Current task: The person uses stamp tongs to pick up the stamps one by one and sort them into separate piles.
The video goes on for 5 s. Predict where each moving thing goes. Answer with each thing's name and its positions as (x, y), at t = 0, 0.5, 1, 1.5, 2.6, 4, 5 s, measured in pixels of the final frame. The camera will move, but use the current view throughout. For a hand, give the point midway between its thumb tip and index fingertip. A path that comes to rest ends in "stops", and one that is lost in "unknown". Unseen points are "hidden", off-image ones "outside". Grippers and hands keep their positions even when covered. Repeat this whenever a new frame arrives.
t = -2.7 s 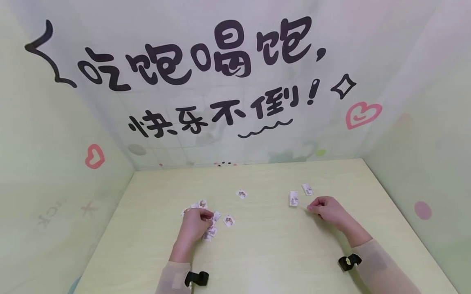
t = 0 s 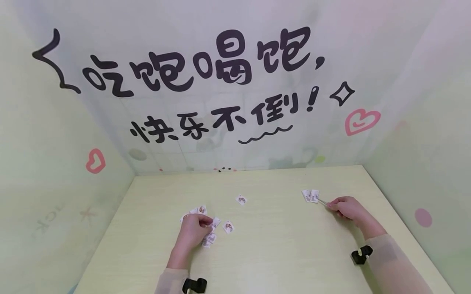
metal stamp tongs: (325, 203) (325, 203) (327, 205) (326, 204) (247, 217) (225, 218) (224, 219)
right hand: (319, 207) (321, 207) (324, 209) (320, 208) (243, 219) (221, 220) (221, 220)

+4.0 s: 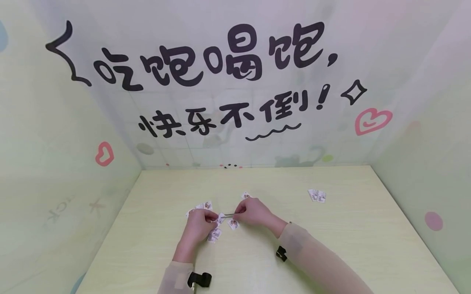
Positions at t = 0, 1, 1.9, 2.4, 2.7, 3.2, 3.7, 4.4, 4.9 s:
metal stamp tongs: (230, 215) (230, 215) (269, 217) (278, 225) (277, 225) (278, 225) (279, 230) stops
white rectangular stamp with purple print: (220, 218) (220, 219) (257, 224) (269, 234) stops
left hand: (210, 221) (211, 220) (239, 218) (260, 233) stops
right hand: (227, 216) (227, 217) (266, 216) (275, 223) (275, 223) (276, 225) (277, 231) stops

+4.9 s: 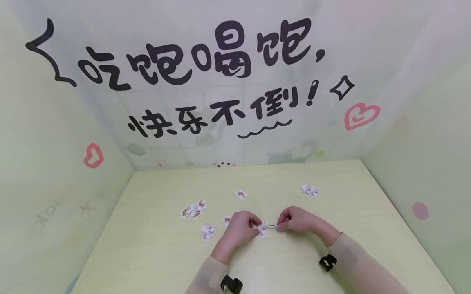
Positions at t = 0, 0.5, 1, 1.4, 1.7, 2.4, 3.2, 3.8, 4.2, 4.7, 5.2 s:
metal stamp tongs: (273, 226) (272, 229) (272, 229) (272, 230) (272, 230) (273, 226) (294, 213) (317, 206) (330, 201) stops
white rectangular stamp with purple print: (262, 230) (262, 230) (262, 229) (262, 229) (262, 229) (263, 226) (283, 210) (307, 197) (320, 194) stops
left hand: (252, 228) (252, 228) (252, 227) (252, 228) (252, 227) (252, 223) (249, 220) (214, 222) (206, 230) (205, 232) (203, 233)
right hand: (270, 227) (270, 231) (270, 230) (269, 230) (270, 230) (271, 228) (290, 215) (313, 207) (324, 204) stops

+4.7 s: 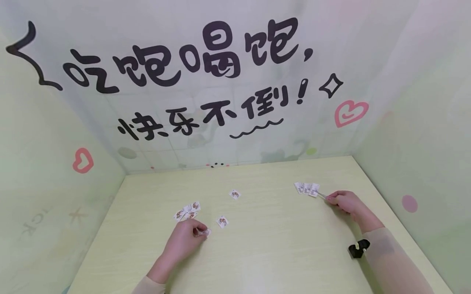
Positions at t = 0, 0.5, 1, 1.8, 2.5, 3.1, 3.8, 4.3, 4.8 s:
metal stamp tongs: (323, 196) (324, 197) (324, 197) (324, 195) (263, 203) (224, 225) (215, 227) (214, 230) (214, 231)
right hand: (318, 200) (318, 201) (320, 202) (319, 199) (260, 207) (223, 226) (214, 229) stops

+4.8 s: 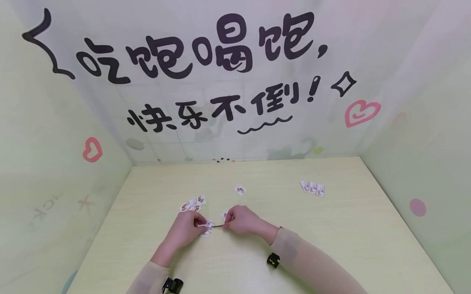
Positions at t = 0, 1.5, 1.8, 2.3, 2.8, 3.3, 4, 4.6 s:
metal stamp tongs: (219, 226) (281, 217) (281, 217) (281, 216) (278, 211) stops
white rectangular stamp with purple print: (208, 225) (270, 212) stops
left hand: (200, 226) (261, 212) stops
right hand: (217, 227) (279, 219) (279, 220) (279, 216) (276, 210) (275, 211) (275, 216) (274, 215)

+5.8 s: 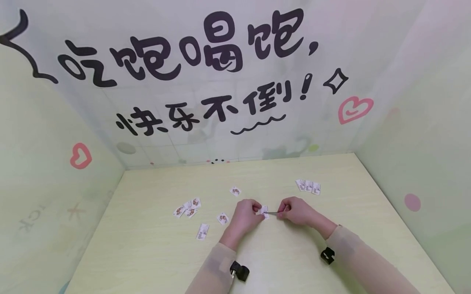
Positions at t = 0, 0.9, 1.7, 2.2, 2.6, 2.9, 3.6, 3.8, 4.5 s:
metal stamp tongs: (274, 212) (302, 200) (315, 199) (317, 201) (316, 201) (306, 202) (278, 211) (271, 213) (254, 216)
white rectangular stamp with purple print: (263, 212) (293, 196) (305, 194) stops
left hand: (255, 212) (255, 213) (255, 213) (256, 212) (252, 210) (240, 211) (206, 220) (200, 225) (192, 228)
right hand: (270, 215) (298, 203) (311, 202) (316, 205) (314, 205) (303, 206) (276, 214) (269, 216) (252, 219)

